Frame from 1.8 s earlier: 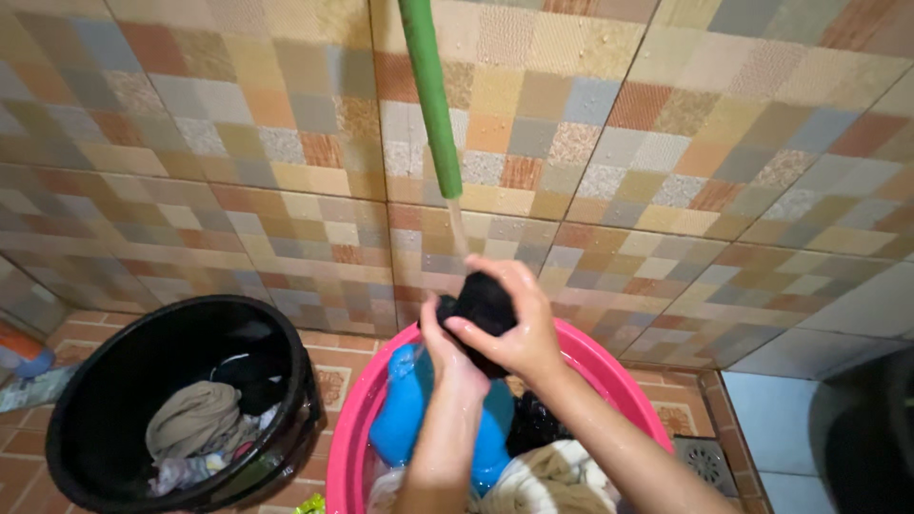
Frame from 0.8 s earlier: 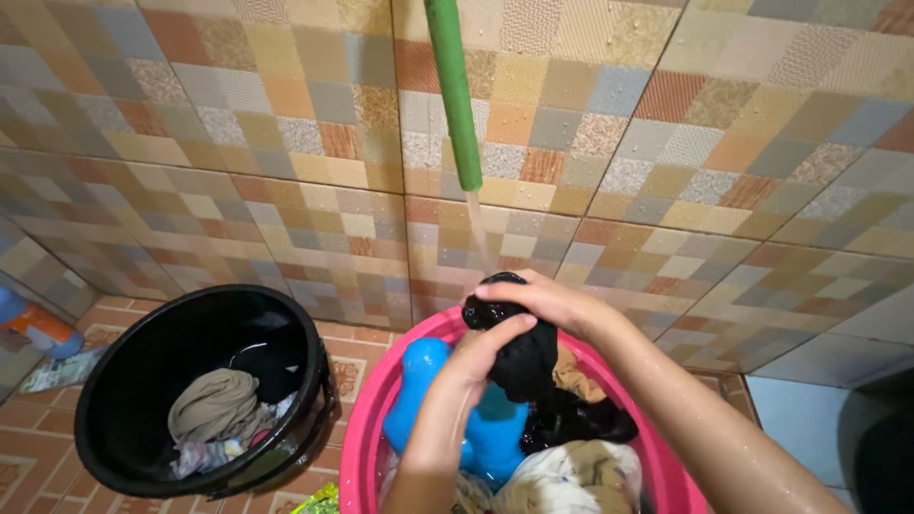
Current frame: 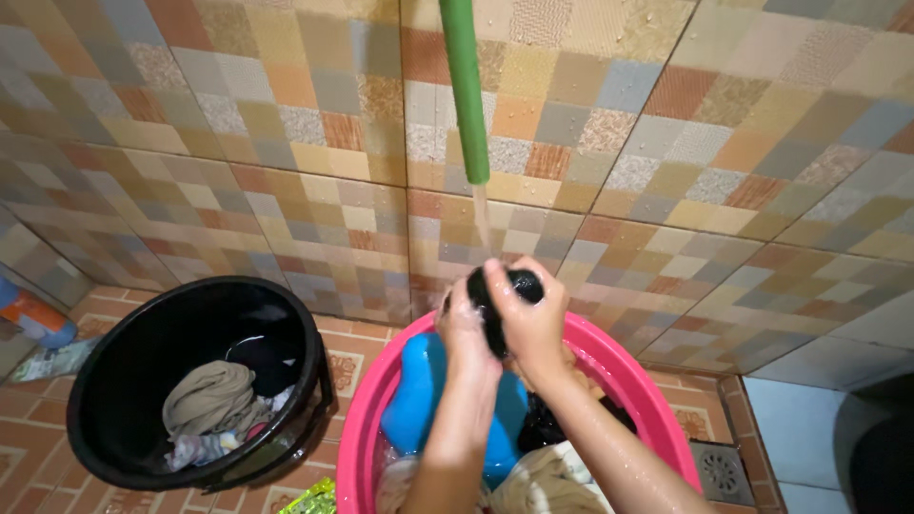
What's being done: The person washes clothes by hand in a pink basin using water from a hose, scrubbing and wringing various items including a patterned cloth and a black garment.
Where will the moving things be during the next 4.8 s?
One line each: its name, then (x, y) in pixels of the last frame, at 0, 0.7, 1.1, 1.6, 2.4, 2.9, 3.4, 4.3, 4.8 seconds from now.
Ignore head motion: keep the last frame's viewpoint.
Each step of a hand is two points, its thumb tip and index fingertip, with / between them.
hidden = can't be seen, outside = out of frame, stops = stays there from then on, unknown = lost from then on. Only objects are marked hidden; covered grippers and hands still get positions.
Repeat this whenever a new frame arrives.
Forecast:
black garment: (498, 301) (511, 317) (548, 376) (421, 391) (230, 414) stops
white cloth with colorful pattern: (398, 487) (398, 487) (398, 487) (398, 487) outside outside outside outside outside
left hand: (460, 275)/(471, 276) (512, 307)/(502, 281) (551, 326)/(557, 347) (282, 337)/(250, 308) outside (463, 415)/(450, 374) (567, 503)/(498, 379) (625, 345)/(602, 358) (489, 394)/(485, 376)
right hand: (485, 273)/(500, 288) (530, 281)/(503, 289) (555, 331)/(531, 342) (629, 452)/(630, 426) outside/(532, 483) (544, 390)/(536, 357) (699, 237)/(679, 201) outside/(639, 389) (568, 451)/(579, 408)

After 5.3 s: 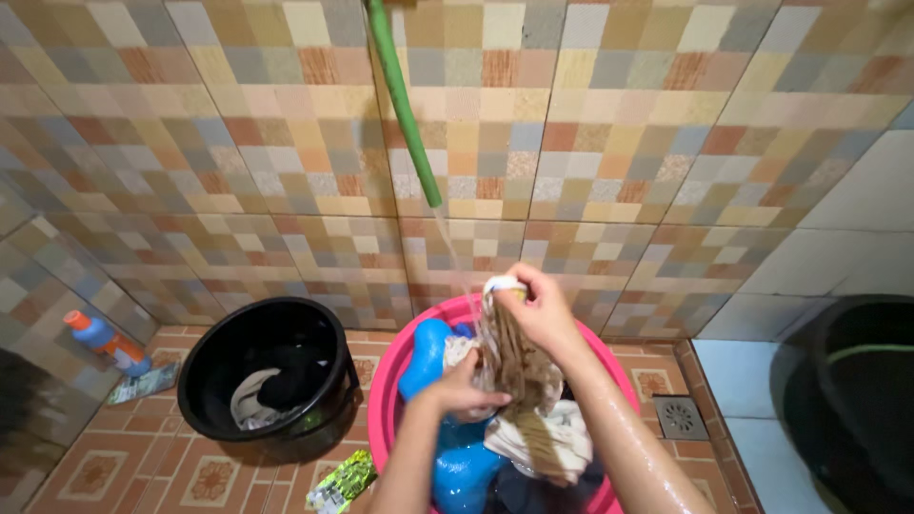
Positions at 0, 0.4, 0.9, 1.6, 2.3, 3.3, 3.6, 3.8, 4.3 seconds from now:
white cloth with colorful pattern: (511, 357) (543, 329) (480, 376) (520, 364) (572, 333) (560, 364) (516, 366) (479, 317) (491, 295)
left hand: (506, 400)/(489, 347) (478, 339)/(467, 324) (512, 341)/(512, 276) (418, 228)/(412, 211) (441, 321)/(448, 307) (515, 298)/(499, 281) (481, 269)/(484, 274) (418, 237)/(430, 236) (391, 327)/(406, 329)
right hand: (498, 293)/(503, 291) (631, 234)/(634, 234) (506, 366)/(500, 314) (608, 319)/(609, 276) (674, 168)/(660, 154) (546, 254)/(537, 243) (465, 266)/(452, 224) (469, 355)/(501, 274) (479, 243)/(493, 230)

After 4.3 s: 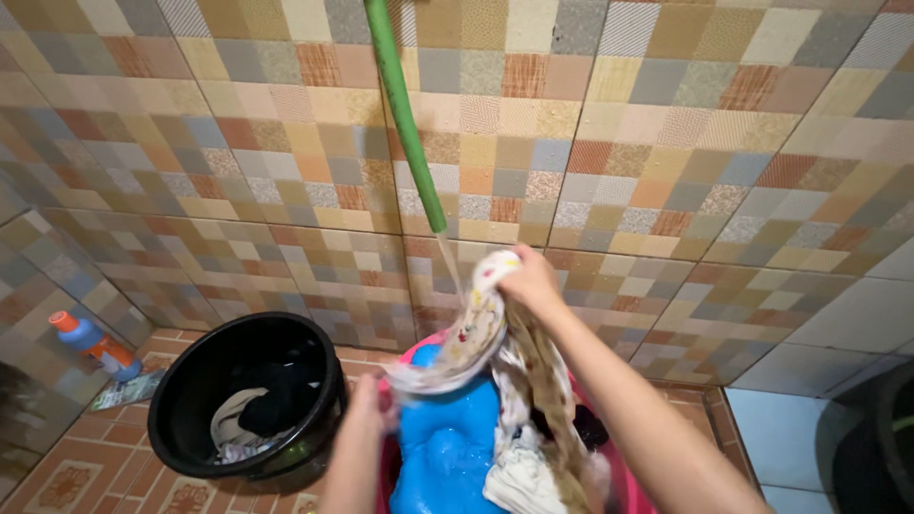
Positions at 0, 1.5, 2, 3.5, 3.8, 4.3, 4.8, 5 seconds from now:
white cloth with colorful pattern: (500, 336) (474, 287) (451, 345) (470, 335) (468, 338) (448, 351) (484, 329) (468, 340)
left hand: (387, 360)/(403, 362) (453, 323)/(419, 305) (479, 304)/(478, 268) (500, 350)/(494, 325) (486, 344)/(478, 327) (451, 350)/(490, 336) (474, 328)/(456, 298) (451, 330)/(438, 308)
right hand: (490, 276)/(507, 260) (511, 257)/(503, 244) (464, 357)/(486, 311) (458, 293)/(464, 292) (458, 297)/(473, 292) (431, 356)/(431, 322) (470, 319)/(463, 322) (490, 319)/(482, 323)

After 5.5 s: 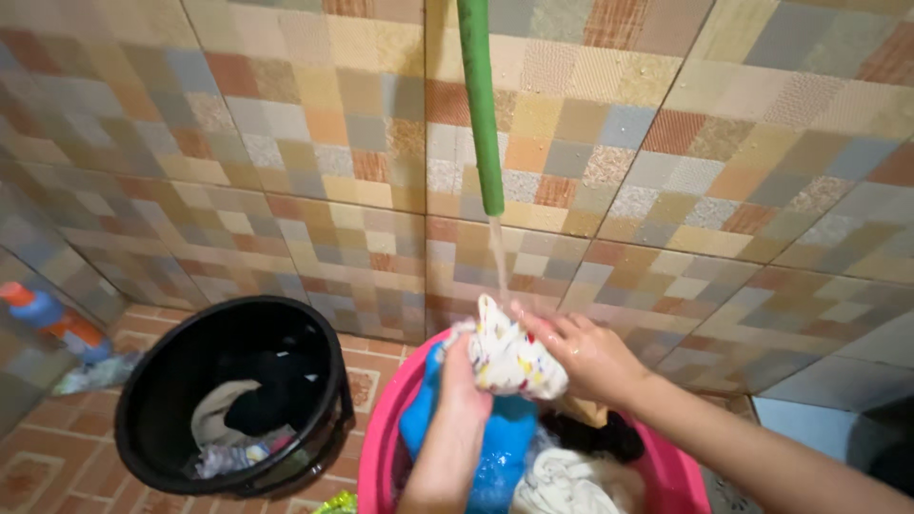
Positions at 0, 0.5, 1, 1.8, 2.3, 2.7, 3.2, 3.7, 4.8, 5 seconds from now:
white cloth with colorful pattern: (511, 357) (524, 379) (515, 307) (494, 303) (515, 320) (507, 335) (506, 365) (492, 337) (505, 342) (507, 358)
left hand: (477, 327)/(490, 314) (494, 333)/(498, 311) (516, 284)/(495, 254) (491, 272)/(456, 262) (518, 287)/(473, 283) (496, 299)/(477, 293) (499, 331)/(504, 310) (464, 293)/(447, 286) (506, 322)/(497, 301) (479, 327)/(497, 307)
right hand: (543, 375)/(516, 305) (530, 433)/(511, 402) (492, 364)/(512, 315) (495, 345)/(533, 306) (497, 358)/(562, 323) (502, 368)/(542, 322) (518, 413)/(502, 379) (512, 372)/(538, 331) (515, 384)/(520, 343) (539, 404)/(505, 376)

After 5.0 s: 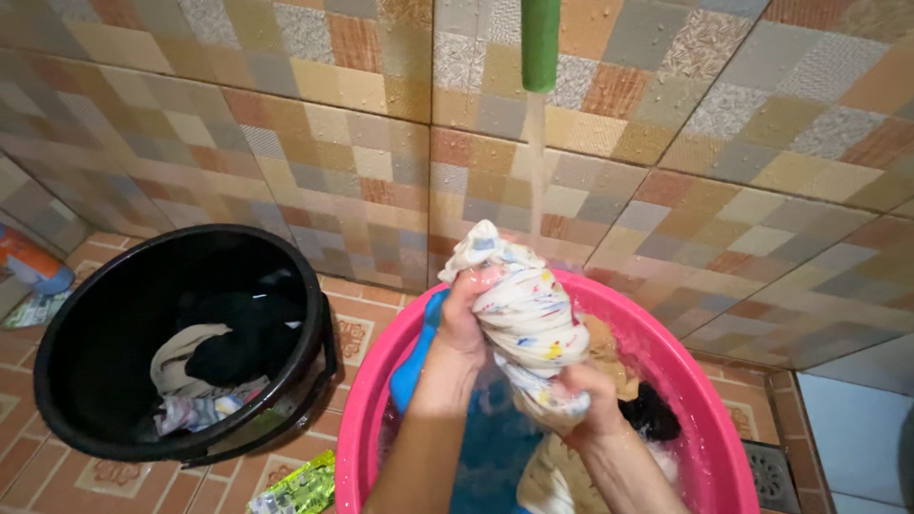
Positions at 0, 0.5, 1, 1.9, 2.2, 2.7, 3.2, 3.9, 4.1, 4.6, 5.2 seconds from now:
white cloth with colorful pattern: (526, 317) (508, 284) (543, 272) (531, 298) (544, 283) (551, 301) (571, 288) (523, 293) (579, 294) (558, 318) (582, 377)
left hand: (493, 275)/(517, 250) (488, 228)/(473, 226) (561, 246)/(528, 205) (557, 284)/(534, 269) (556, 266)/(525, 225) (561, 348)/(497, 222) (514, 278)/(492, 267) (478, 283)/(465, 269) (536, 280)/(503, 254) (490, 280)/(506, 266) (589, 408)/(589, 375)
right hand: (564, 378)/(519, 338) (537, 341)/(558, 290) (526, 322)/(582, 263) (514, 367)/(525, 313) (532, 335)/(563, 279) (537, 267)/(546, 255) (664, 261)/(632, 246) (557, 274)/(567, 233) (605, 268)/(619, 251) (629, 291)/(660, 257) (562, 350)/(535, 341)

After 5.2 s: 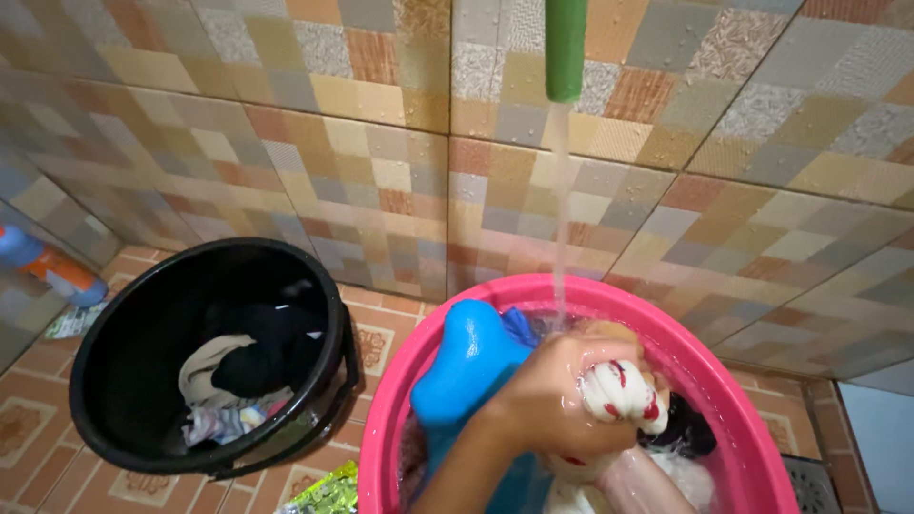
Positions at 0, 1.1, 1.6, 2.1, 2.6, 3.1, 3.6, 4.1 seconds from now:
white cloth with colorful pattern: (617, 397) (545, 330) (545, 339) (565, 344) (544, 312) (521, 308) (573, 316) (577, 361)
left hand: (629, 433)/(628, 398) (494, 284)/(495, 273) (543, 321)/(540, 290) (564, 316)/(577, 289) (555, 277)/(531, 251) (522, 285)/(515, 271) (566, 335)/(582, 290) (537, 281)/(569, 285)
right hand: (593, 365)/(564, 356) (580, 367)/(627, 296) (538, 408)/(537, 355) (556, 426)/(542, 378) (525, 365)/(547, 319) (523, 379)/(584, 293) (582, 413)/(551, 369) (652, 300)/(573, 304)

